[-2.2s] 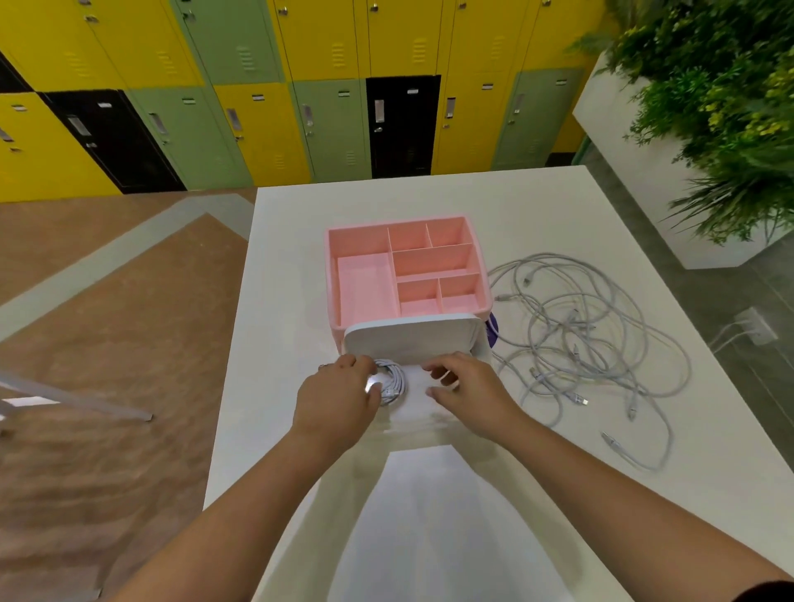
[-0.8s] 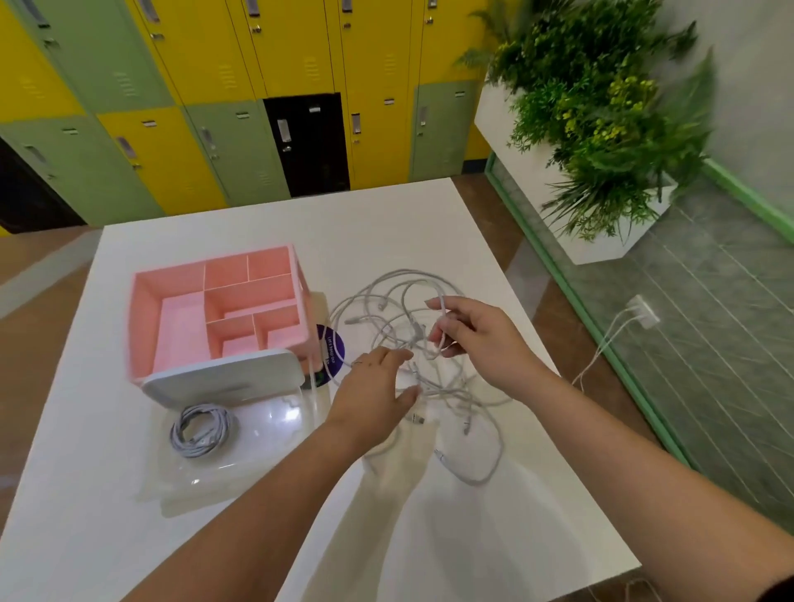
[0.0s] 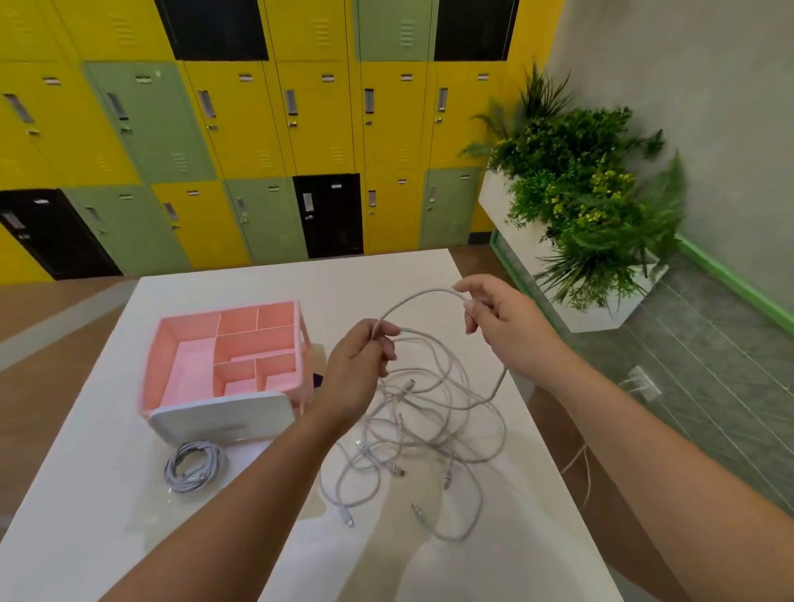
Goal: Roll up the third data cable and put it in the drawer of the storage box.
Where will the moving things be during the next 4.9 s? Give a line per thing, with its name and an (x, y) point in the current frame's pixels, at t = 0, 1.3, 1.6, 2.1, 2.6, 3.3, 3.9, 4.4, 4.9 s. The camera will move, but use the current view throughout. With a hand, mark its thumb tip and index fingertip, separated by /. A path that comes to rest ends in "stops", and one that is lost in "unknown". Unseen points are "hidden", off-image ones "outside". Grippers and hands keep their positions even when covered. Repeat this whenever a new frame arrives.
grey data cable: (440, 354) (440, 382) (436, 382) (434, 380) (434, 384) (425, 380) (433, 369) (434, 369) (413, 384)
left hand: (374, 345)/(398, 338) (403, 361)/(406, 382) (404, 358)/(407, 390) (414, 352)/(419, 388) (402, 345)/(415, 384) (391, 325)/(417, 339) (398, 322)/(432, 337) (399, 333)/(429, 341) (408, 321)/(419, 302)
right hand: (471, 299)/(452, 291) (456, 339)/(445, 356) (450, 333)/(444, 338) (452, 337)/(459, 336) (454, 312)/(444, 329) (434, 356)/(429, 368) (453, 327)/(447, 340) (473, 328)/(461, 334) (407, 403)/(401, 415)

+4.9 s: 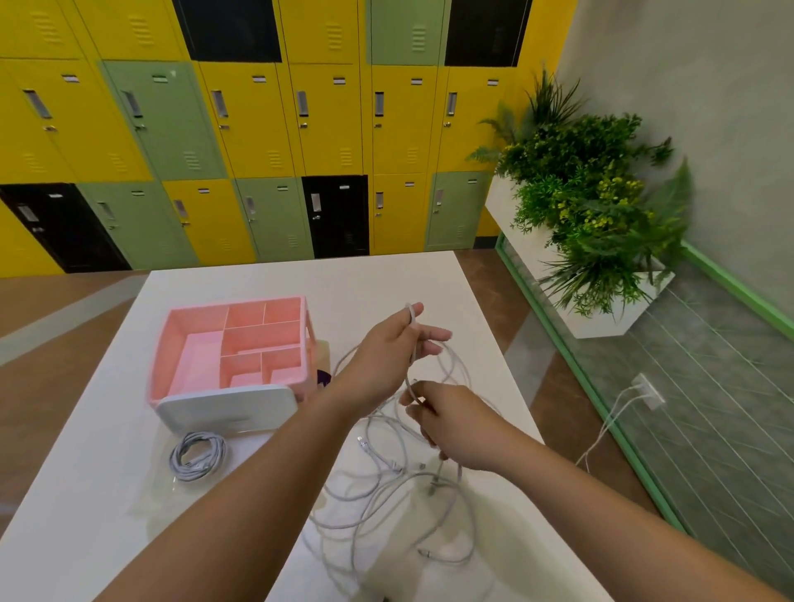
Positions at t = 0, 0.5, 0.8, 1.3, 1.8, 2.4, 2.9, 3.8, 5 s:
grey data cable: (416, 379) (439, 382) (433, 372) (428, 362) (431, 354) (400, 365) (431, 354) (427, 335) (392, 348)
left hand: (412, 317)/(424, 300) (430, 365)/(429, 400) (420, 366)/(420, 378) (417, 355)/(426, 363) (414, 314)/(452, 339) (401, 314)/(413, 300) (426, 356)/(411, 378) (422, 333)/(440, 335) (405, 318)/(409, 294)
right hand: (410, 398)/(404, 409) (438, 361)/(453, 374) (446, 356)/(451, 360) (451, 319)/(443, 328) (453, 330)/(445, 339) (405, 395)/(396, 379) (446, 327)/(434, 336) (454, 306)/(451, 309) (406, 412)/(402, 420)

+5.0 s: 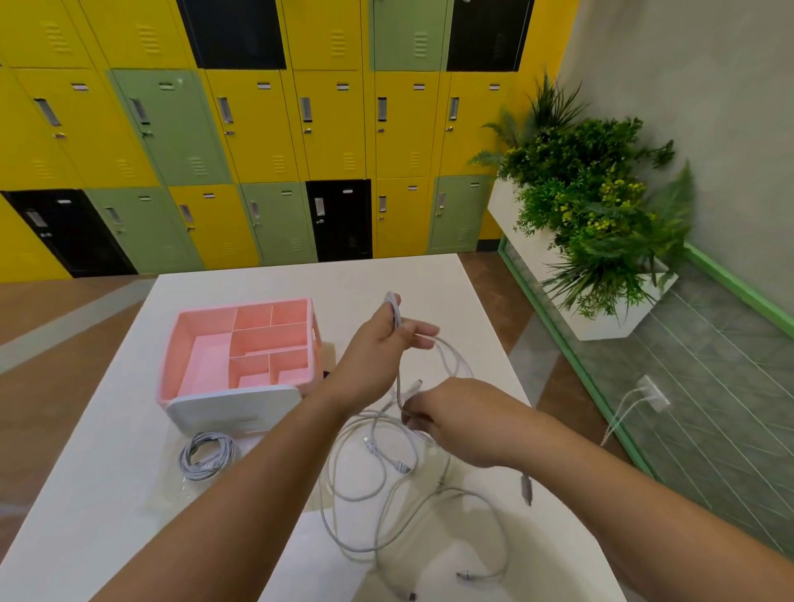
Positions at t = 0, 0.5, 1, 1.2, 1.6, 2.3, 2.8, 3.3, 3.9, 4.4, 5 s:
grey data cable: (398, 348) (402, 355) (429, 376) (434, 373) (426, 370) (427, 366) (436, 372) (438, 370) (427, 361) (415, 364) (412, 370)
left hand: (411, 319)/(415, 295) (418, 333)/(426, 320) (430, 356)/(429, 410) (443, 373)/(435, 410) (425, 349)/(447, 372) (420, 345)/(453, 381) (431, 368)/(446, 388) (430, 383)/(458, 389) (414, 330)/(442, 363) (410, 324)/(427, 358) (409, 329)/(417, 363)
right hand: (413, 410)/(409, 419) (414, 401)/(426, 417) (443, 361)/(436, 373) (461, 352)/(439, 359) (457, 356)/(448, 349) (452, 335)/(447, 335) (450, 356)/(448, 357) (456, 346)/(446, 352) (449, 349)/(442, 351) (435, 354)/(409, 366) (417, 368)/(412, 368)

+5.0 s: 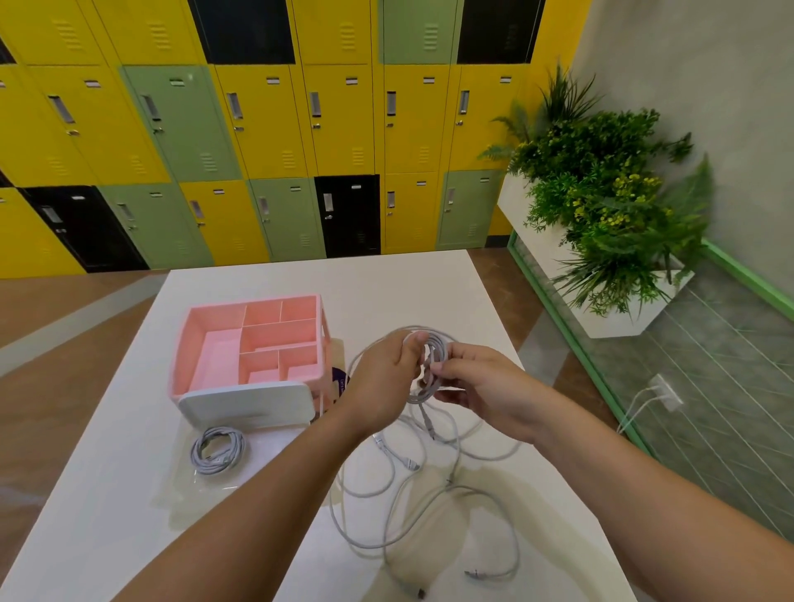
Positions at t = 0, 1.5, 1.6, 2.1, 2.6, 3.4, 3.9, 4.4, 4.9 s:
grey data cable: (423, 367) (427, 358) (426, 354) (419, 356) (422, 357) (423, 375) (426, 364) (433, 349) (425, 359)
left hand: (420, 326)/(428, 360) (428, 328)/(435, 352) (428, 336)/(432, 361) (418, 318)/(419, 341) (434, 330)/(428, 346) (427, 336)/(426, 371) (430, 325)/(420, 362) (430, 310)/(427, 345) (424, 320)/(428, 356)
right hand: (428, 366)/(423, 365) (446, 338)/(440, 361) (448, 337)/(438, 355) (430, 355)/(441, 372) (433, 358)/(443, 371) (437, 354)/(437, 359) (435, 329)/(427, 322) (436, 333)/(434, 296) (425, 340)/(426, 333)

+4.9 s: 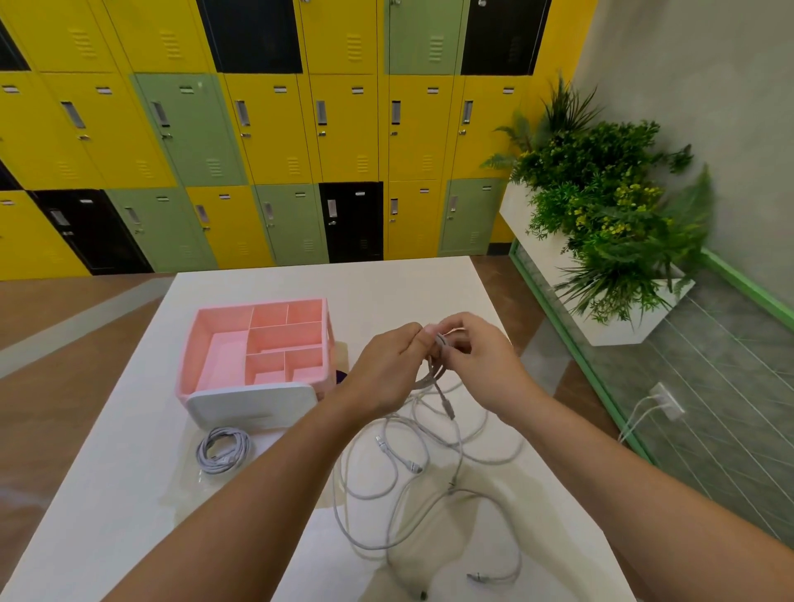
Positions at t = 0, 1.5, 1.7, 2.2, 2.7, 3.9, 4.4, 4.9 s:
grey data cable: (431, 361) (427, 366) (426, 369) (416, 378) (423, 364) stops
left hand: (430, 323)/(433, 358) (432, 349)/(425, 350) (430, 354)/(428, 346) (418, 343)/(418, 361) (411, 328)/(422, 342) (413, 333)/(416, 354) (408, 333)/(418, 356) (443, 378)/(425, 365)
right hand: (430, 343)/(432, 335) (444, 357)/(444, 369) (438, 372)/(439, 383) (438, 353)/(437, 356) (423, 355)/(411, 348) (429, 376)/(438, 361) (434, 373)/(437, 350) (434, 368)/(435, 376)

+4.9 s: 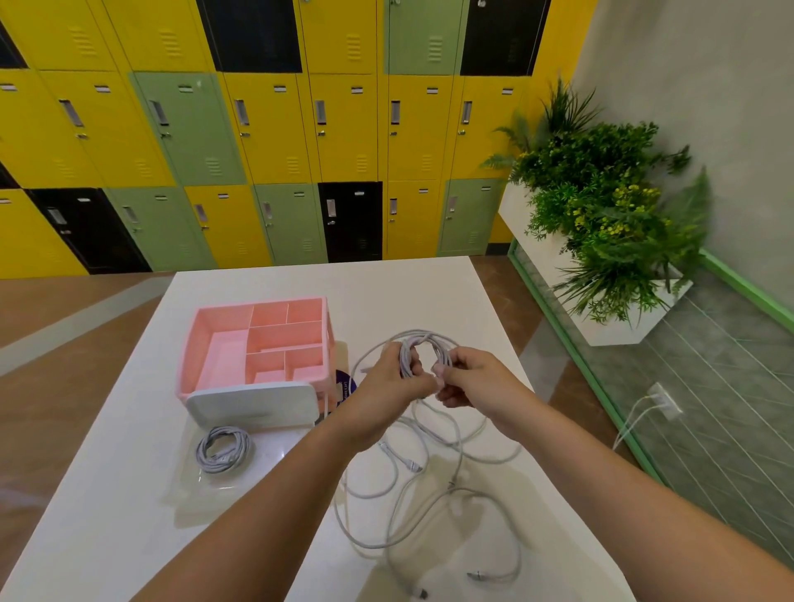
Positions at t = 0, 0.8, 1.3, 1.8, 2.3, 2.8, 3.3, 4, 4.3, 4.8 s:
grey data cable: (423, 361) (426, 361) (335, 395) (261, 438) (267, 448) (266, 447) (263, 443) (265, 441) (263, 440) (259, 439)
left hand: (444, 376)/(426, 364) (428, 373)/(425, 354) (323, 386)/(334, 389) (210, 434)/(220, 419) (177, 454)/(194, 424) (198, 461)/(204, 438) (194, 458)/(205, 437) (205, 457)/(201, 425) (197, 475)/(200, 437) (204, 452)/(190, 432)
right hand: (435, 366)/(436, 375) (433, 362)/(432, 366) (353, 400)/(353, 383) (285, 437)/(278, 423) (294, 440)/(285, 428) (296, 437)/(289, 433) (270, 456)/(273, 430) (284, 450)/(275, 420) (292, 441)/(275, 415) (287, 439)/(286, 422)

